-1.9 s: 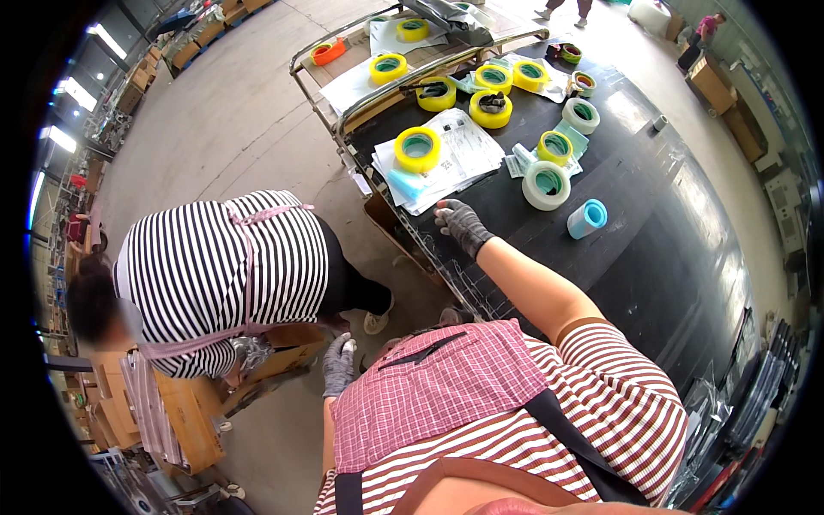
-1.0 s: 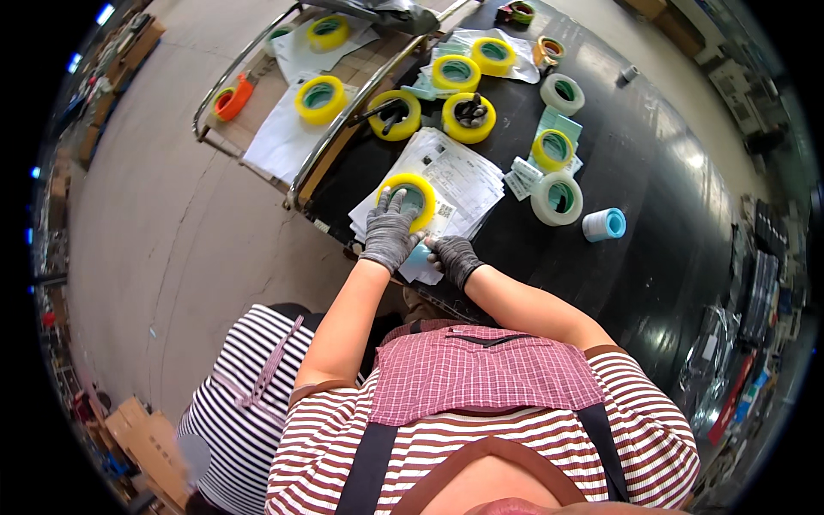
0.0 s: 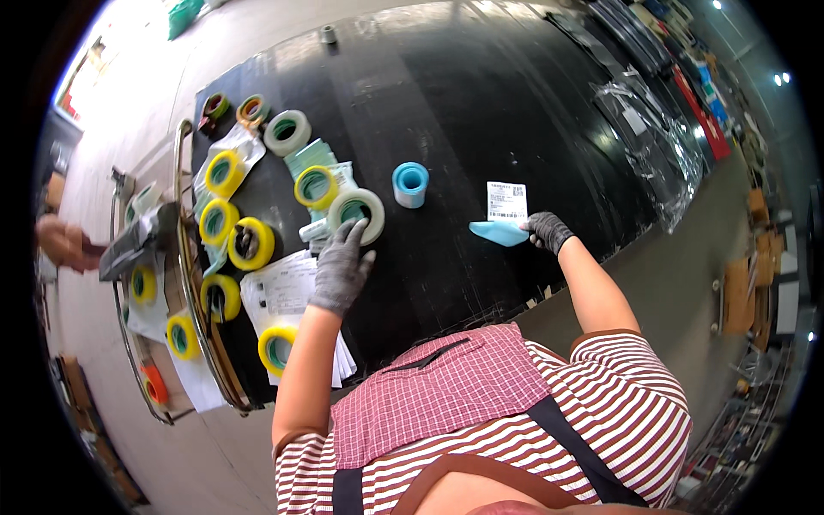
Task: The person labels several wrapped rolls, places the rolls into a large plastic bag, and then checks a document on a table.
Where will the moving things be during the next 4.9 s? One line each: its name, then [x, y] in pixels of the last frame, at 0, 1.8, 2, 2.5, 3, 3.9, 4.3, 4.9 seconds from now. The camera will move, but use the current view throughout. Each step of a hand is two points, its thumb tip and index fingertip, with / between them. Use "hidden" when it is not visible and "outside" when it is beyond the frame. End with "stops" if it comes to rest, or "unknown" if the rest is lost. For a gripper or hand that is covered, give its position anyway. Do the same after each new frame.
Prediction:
yellow tape roll: [282, 350] [286, 350] [289, 348] [294, 349] stops
left hand: [368, 254]/[362, 221] [289, 349]/[258, 340] [295, 349]/[264, 339] [224, 320]/[214, 307] [227, 302]/[227, 305] [287, 345]/[271, 332] [292, 348]/[271, 338] [294, 348]/[271, 335]
right hand: [521, 224]/[522, 227] [387, 234]/[381, 221] [282, 277]/[273, 268] [335, 283]/[349, 274] [362, 299]/[375, 294] [344, 271]/[343, 268] [342, 280]/[342, 282] [337, 300]/[337, 297]

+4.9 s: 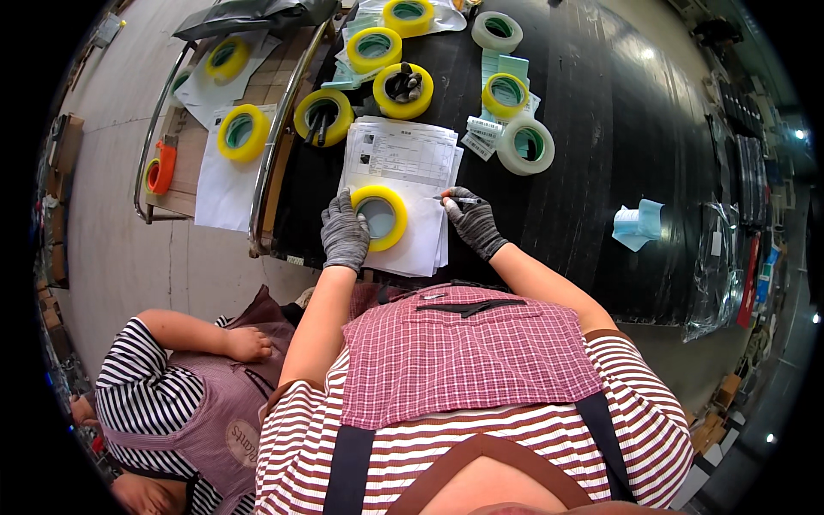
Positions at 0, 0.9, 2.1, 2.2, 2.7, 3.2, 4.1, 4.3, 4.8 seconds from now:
yellow tape roll: [242, 133] [242, 133] [242, 133] [242, 133] [242, 133] [254, 131] [236, 143] [234, 152] [225, 153]
dark pen: [461, 200] [463, 177] [448, 190] [460, 191] [550, 115] [422, 108] [278, 126] [329, 145] [487, 216]
printed paper sheet: [397, 189] [397, 189] [398, 189] [400, 188] [479, 147] [284, 100] [240, 160] stops
left hand: [360, 217]/[345, 190] [360, 215]/[347, 195] [361, 213]/[349, 196] [364, 213]/[352, 195] [296, 164]/[286, 147] [264, 153]/[252, 140] [242, 170]/[229, 154] [239, 180]/[225, 156] [354, 211]/[356, 188]
right hand: [446, 201]/[444, 198] [449, 179]/[457, 167] [433, 186]/[447, 181] [449, 183]/[459, 181] [525, 97]/[528, 91] [335, 49]/[344, 45] [268, 122]/[279, 117] [288, 78]/[297, 75] [471, 218]/[477, 205]

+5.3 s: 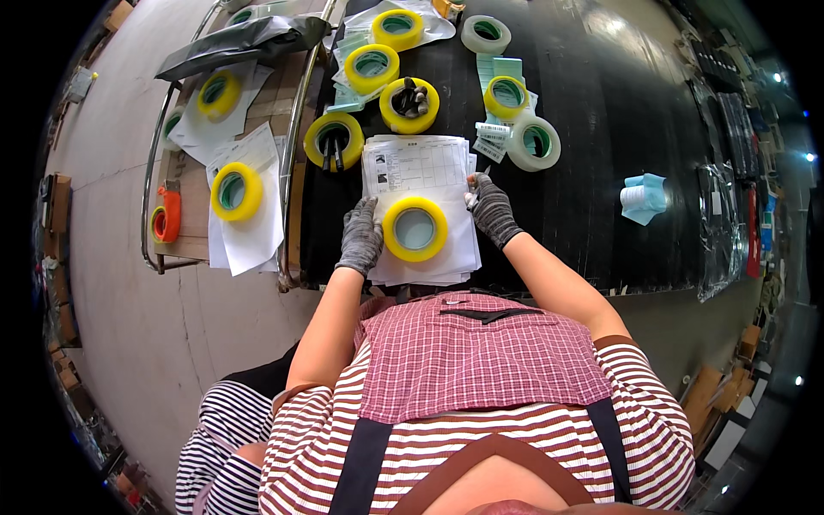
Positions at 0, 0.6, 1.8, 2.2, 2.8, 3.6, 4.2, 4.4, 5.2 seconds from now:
dark pen: [479, 187] [484, 178] [508, 188] [517, 183] [490, 176] [473, 163] stops
printed paper sheet: [417, 203] [417, 203] [417, 203] [417, 203] [417, 203] [417, 198] [416, 223] [416, 226] [414, 208]
left hand: [374, 221]/[374, 198] [371, 221]/[374, 203] [547, 341]/[584, 304] [555, 394]/[597, 363] [393, 226]/[382, 197] [395, 228]/[389, 202] [375, 219]/[370, 203] [374, 228]/[370, 214] [366, 208]/[367, 202]
right hand: [468, 195]/[471, 180] [463, 179]/[470, 170] [499, 204]/[496, 187] [510, 206]/[500, 185] [478, 189]/[477, 172] [459, 178]/[463, 169] [470, 236]/[464, 225] [474, 235]/[465, 223] [459, 202]/[468, 202]

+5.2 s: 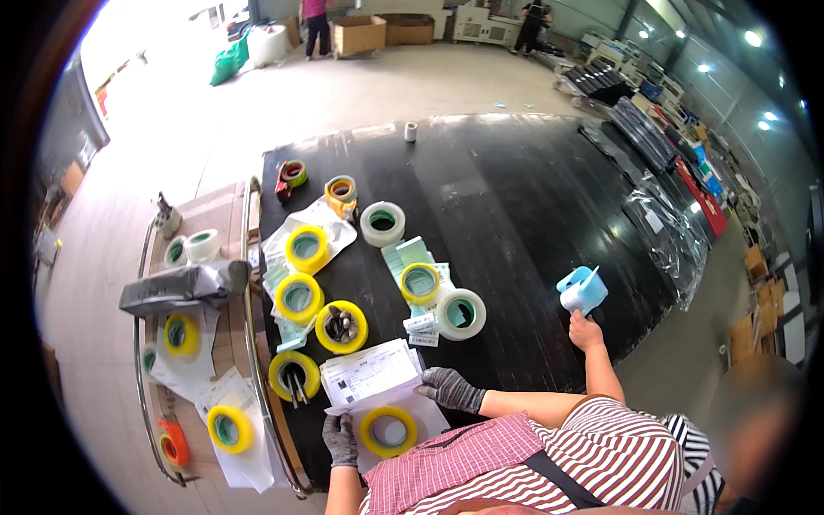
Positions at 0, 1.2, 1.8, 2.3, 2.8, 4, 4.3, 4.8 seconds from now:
printed paper sheet: [384, 403] [389, 410] [382, 403] [384, 411] [373, 394] stops
left hand: [344, 416]/[343, 410] [354, 418]/[348, 412] [347, 400]/[344, 401] [343, 409]/[343, 405] [331, 397]/[326, 397] [327, 397]/[323, 395] [331, 395]/[326, 393] [332, 391]/[327, 389]
right hand: [416, 391]/[424, 386] [433, 368]/[423, 357] [414, 351]/[410, 343] [407, 356]/[404, 354] [386, 358]/[384, 352] [383, 358]/[384, 359] [386, 357]/[386, 354] [383, 357]/[385, 351]

